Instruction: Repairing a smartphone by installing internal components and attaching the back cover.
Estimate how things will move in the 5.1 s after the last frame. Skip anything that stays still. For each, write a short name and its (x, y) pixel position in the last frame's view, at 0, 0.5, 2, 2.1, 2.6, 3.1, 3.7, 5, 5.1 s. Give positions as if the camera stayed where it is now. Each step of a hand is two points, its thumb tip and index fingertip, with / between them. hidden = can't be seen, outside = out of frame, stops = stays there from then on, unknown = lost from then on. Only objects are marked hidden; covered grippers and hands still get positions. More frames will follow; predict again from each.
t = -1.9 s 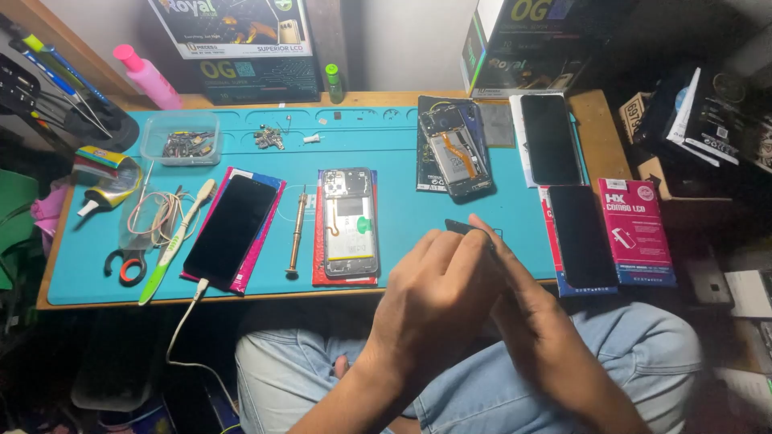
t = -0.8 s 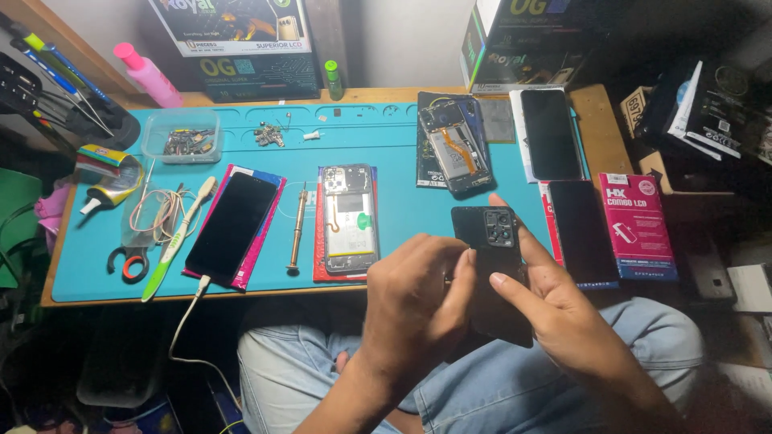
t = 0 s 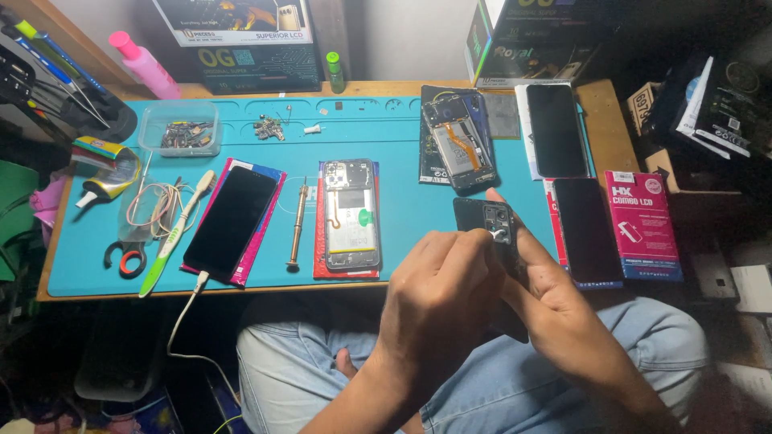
dark grey phone back cover: (497, 256) (498, 249) (496, 253) (495, 253) (467, 264) (420, 257) (481, 217) (572, 240) (568, 244)
crumpled white tissue: (498, 235) (500, 236) hidden hidden (412, 255) (160, 207) (140, 238) stops
left hand: (477, 250)/(472, 286) (480, 254)/(478, 281) (473, 250)/(472, 271) (471, 253)/(476, 263) (443, 233)/(445, 235) (187, 190)/(139, 168) (545, 329)/(522, 232) (591, 272)/(514, 219) (598, 275)/(520, 221)
right hand: (488, 272)/(490, 193) (490, 274)/(489, 197) (481, 277)/(484, 199) (480, 279)/(481, 200) (470, 278)/(474, 191) (476, 197)/(390, 213) (545, 192)/(459, 193) (619, 229)/(534, 214) (617, 239)/(540, 222)

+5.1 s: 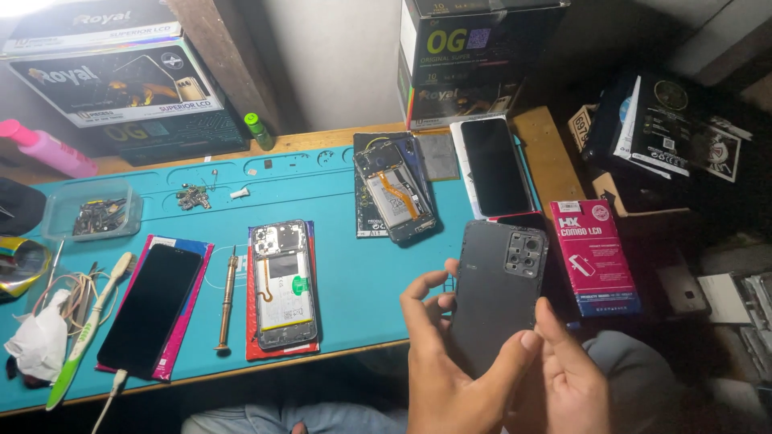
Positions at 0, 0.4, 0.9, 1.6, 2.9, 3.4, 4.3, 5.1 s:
dark grey phone back cover: (497, 304) (482, 315) (494, 309) (490, 312) (473, 320) (494, 309) (496, 310) (449, 366)
left hand: (530, 338)/(453, 274) (517, 349)/(461, 288) (483, 373)/(481, 374) (431, 385)/(418, 418) (472, 405)/(458, 360) (460, 385)/(458, 398) (428, 382)/(433, 395) (388, 337)/(401, 342)
right hand: (541, 300)/(463, 285) (522, 308)/(457, 281) (520, 326)/(499, 265) (534, 307)/(476, 255) (510, 311)/(455, 272) (519, 329)/(468, 281) (535, 310)/(490, 249) (491, 336)/(441, 316)

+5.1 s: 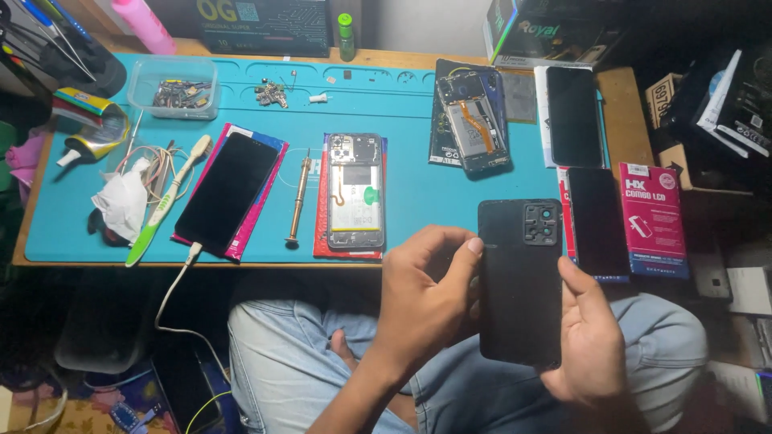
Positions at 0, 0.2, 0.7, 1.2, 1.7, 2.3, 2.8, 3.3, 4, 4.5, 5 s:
dark grey phone back cover: (520, 282) (522, 284) (558, 303) (534, 343) (531, 351) (574, 282) (488, 238) (430, 200) (540, 243) (579, 238) (560, 227)
yellow glue tube: (94, 127) (94, 127) (94, 127) (94, 127) (94, 127) (94, 127) (88, 124) (354, 226) (466, 254) (521, 217) (489, 197)
white glue tube cap: (68, 157) (68, 157) (68, 157) (68, 157) (68, 157) (68, 157) (63, 156) (284, 252) (425, 262) hidden hidden
left hand: (473, 243)/(480, 252) (471, 249)/(467, 265) (508, 264)/(494, 266) (535, 277)/(524, 243) (523, 248)/(495, 257) (375, 230)/(345, 251) (55, 156)/(68, 164) (278, 252)/(275, 251) (421, 259)/(392, 289) (446, 226)/(429, 227) (484, 220)/(491, 221)
right hand: (565, 261)/(506, 244) (568, 262)/(514, 247) (610, 270)/(528, 270) (568, 290)/(510, 285) (541, 317)/(521, 284) (598, 258)/(541, 236) (483, 223)/(454, 212) (385, 233)/(378, 223) (479, 260)/(490, 217) (543, 227)/(557, 197) (514, 217)/(529, 188)

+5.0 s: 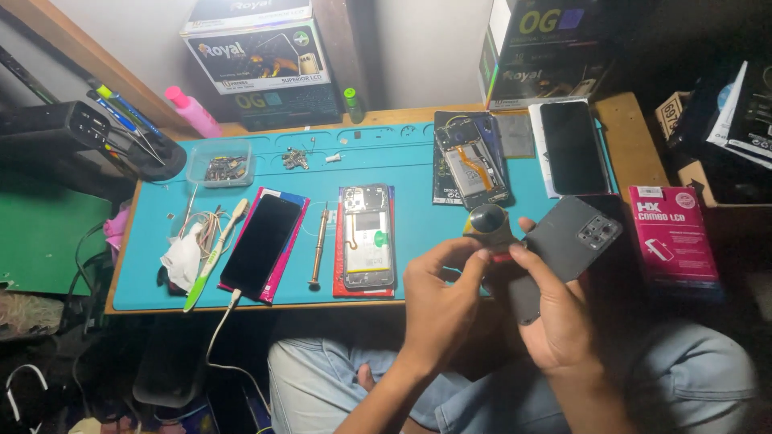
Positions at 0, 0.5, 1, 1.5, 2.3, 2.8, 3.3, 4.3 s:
dark grey phone back cover: (562, 256) (552, 263) (537, 271) (541, 265) (540, 262) (544, 257) (538, 261) (527, 257)
yellow glue tube: (491, 231) (491, 252) (493, 250) (468, 248) (472, 259) (469, 255) (477, 264) (473, 295)
left hand: (483, 254)/(491, 254) (474, 283)/(477, 276) (456, 288)/(460, 268) (459, 284)/(453, 263) (458, 297)/(458, 278) (453, 287)/(451, 269) (459, 298)/(454, 288) (459, 300)/(456, 285)
right hand: (515, 248)/(530, 220) (508, 255)/(527, 227) (484, 267)/(501, 248) (482, 268)/(493, 233) (487, 270)/(504, 234) (473, 267)/(495, 232) (473, 272)/(487, 243) (474, 281)/(487, 246)

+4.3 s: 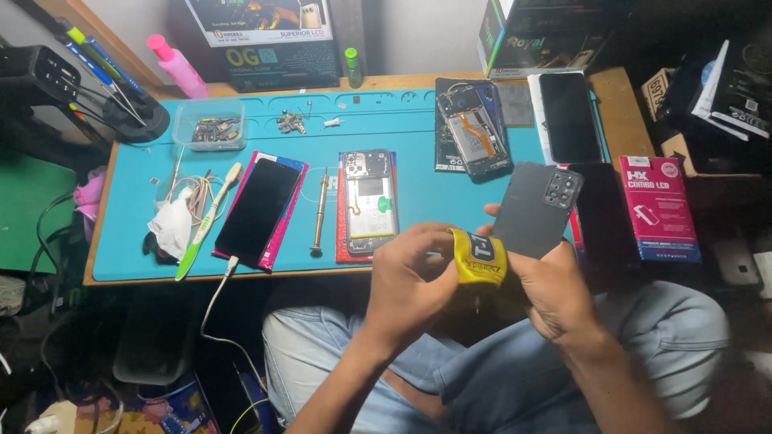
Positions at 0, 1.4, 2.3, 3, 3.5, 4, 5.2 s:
dark grey phone back cover: (531, 219) (534, 222) (516, 240) (518, 226) (509, 212) (497, 203) (492, 173)
yellow glue tube: (478, 257) (471, 222) (454, 230) (408, 234) (504, 246) (508, 241) (510, 196)
left hand: (469, 259)/(466, 244) (465, 244)/(462, 228) (465, 237)/(460, 230) (418, 240)/(416, 232) (502, 263)/(506, 247) (507, 257)/(507, 243) (517, 205)/(513, 202)
right hand: (479, 244)/(490, 210) (471, 240)/(489, 210) (507, 224)/(484, 220) (504, 237)/(513, 199) (534, 186)/(485, 200) (517, 175)/(474, 187) (510, 142)/(467, 159)

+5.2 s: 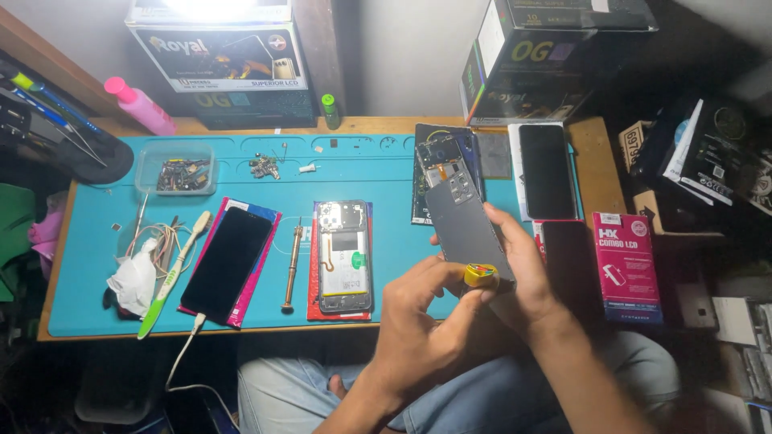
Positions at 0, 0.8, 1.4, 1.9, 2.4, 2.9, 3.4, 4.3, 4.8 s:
yellow glue tube: (481, 277) (479, 269) (476, 263) (474, 262) (473, 259) (469, 254) (463, 249) (454, 240) (457, 243)
left hand: (488, 288)/(484, 284) (487, 279)/(483, 276) (483, 274)/(480, 269) (477, 273)/(477, 269) (478, 270)/(479, 265) (474, 264)/(475, 257) (468, 259)/(469, 255) (458, 250)/(459, 244) (463, 254)/(462, 246)
right hand: (486, 202)/(443, 214) (486, 196)/(443, 208) (484, 196)/(440, 210) (484, 197)/(437, 211) (483, 197)/(437, 211) (482, 203)/(452, 209) (483, 206)/(455, 213) (474, 198)/(449, 231) (475, 201)/(450, 233)

